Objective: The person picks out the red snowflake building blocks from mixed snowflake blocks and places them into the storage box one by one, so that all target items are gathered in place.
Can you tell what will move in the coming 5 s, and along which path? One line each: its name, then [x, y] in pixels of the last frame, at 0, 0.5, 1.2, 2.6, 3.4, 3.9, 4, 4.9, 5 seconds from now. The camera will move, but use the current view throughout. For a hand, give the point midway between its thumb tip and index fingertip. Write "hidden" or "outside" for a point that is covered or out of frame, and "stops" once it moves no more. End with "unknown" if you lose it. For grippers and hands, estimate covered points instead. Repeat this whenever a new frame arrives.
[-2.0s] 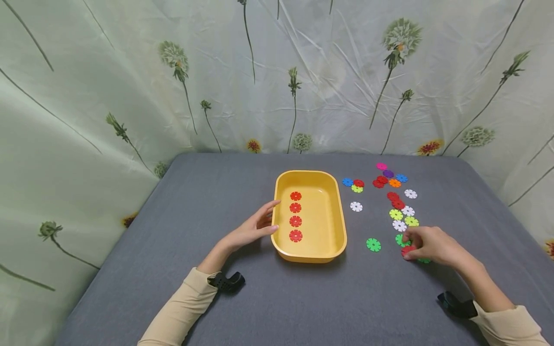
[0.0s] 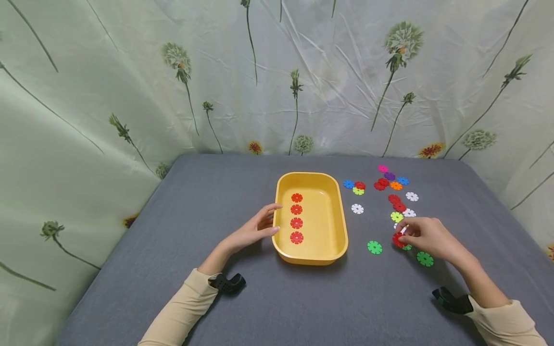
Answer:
red snowflake block: [399, 239] [394, 233] [388, 228] [371, 220] [357, 217] [346, 216] [342, 218] [314, 231] [313, 232]
right hand: [398, 239] [393, 233] [389, 228] [370, 220] [356, 215] [344, 215] [341, 216] [309, 231] [308, 232]

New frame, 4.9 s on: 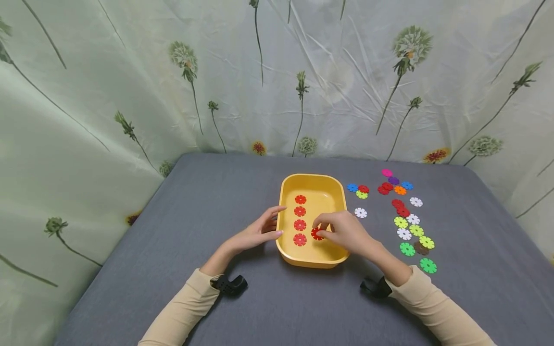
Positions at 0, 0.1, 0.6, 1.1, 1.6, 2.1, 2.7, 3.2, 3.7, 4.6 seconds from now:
red snowflake block: [318, 234] [317, 235] [307, 244] [302, 249] stops
right hand: [313, 234] [312, 235] [302, 245] [296, 249] [294, 249] [297, 255] [307, 237] [326, 218] [343, 204] [381, 192]

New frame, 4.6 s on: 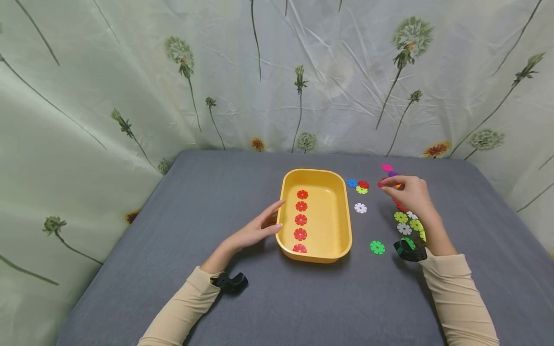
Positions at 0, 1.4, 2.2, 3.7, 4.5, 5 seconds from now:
red snowflake block: [402, 208] [403, 207] [401, 205] [386, 197] [376, 187] [362, 183]
right hand: [381, 187] [406, 206] [401, 206] [386, 196] [376, 186] [362, 182]

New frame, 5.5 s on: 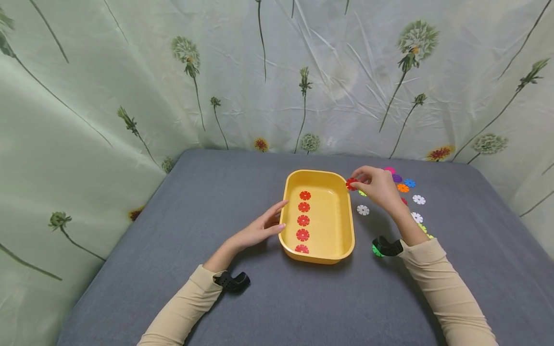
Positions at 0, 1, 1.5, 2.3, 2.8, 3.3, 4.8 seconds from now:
red snowflake block: [351, 185] [330, 188] [325, 191] [323, 196] stops
right hand: [351, 182] [327, 186] [321, 191] [318, 195] stops

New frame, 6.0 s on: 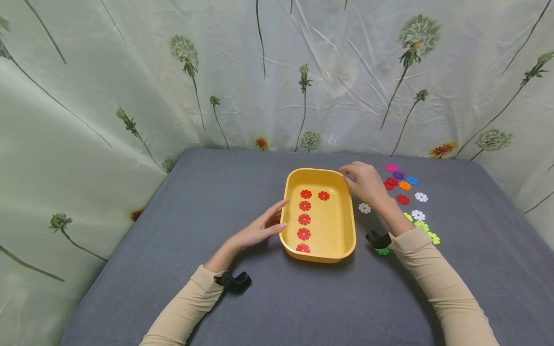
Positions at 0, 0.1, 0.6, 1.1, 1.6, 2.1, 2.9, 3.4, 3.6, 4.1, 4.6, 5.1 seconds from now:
right hand: [340, 174] [342, 173] [354, 170] [363, 170] [366, 173] [369, 179] [368, 184] [367, 184] [368, 183] [366, 181] stops

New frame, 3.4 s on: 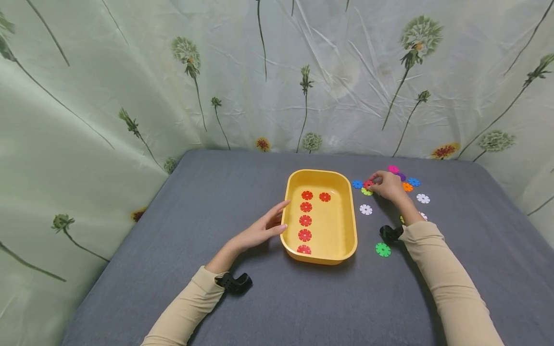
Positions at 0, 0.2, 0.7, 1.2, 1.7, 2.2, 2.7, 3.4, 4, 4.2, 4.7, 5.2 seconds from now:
red snowflake block: [369, 185] [368, 184] [366, 184] [365, 185] [367, 182] [364, 180] [359, 177] [348, 179] [340, 183] [336, 187] [331, 191] [328, 197]
right hand: [369, 185] [369, 184] [368, 182] [367, 183] [369, 179] [366, 176] [361, 174] [349, 175] [340, 180] [336, 183] [330, 188] [325, 195]

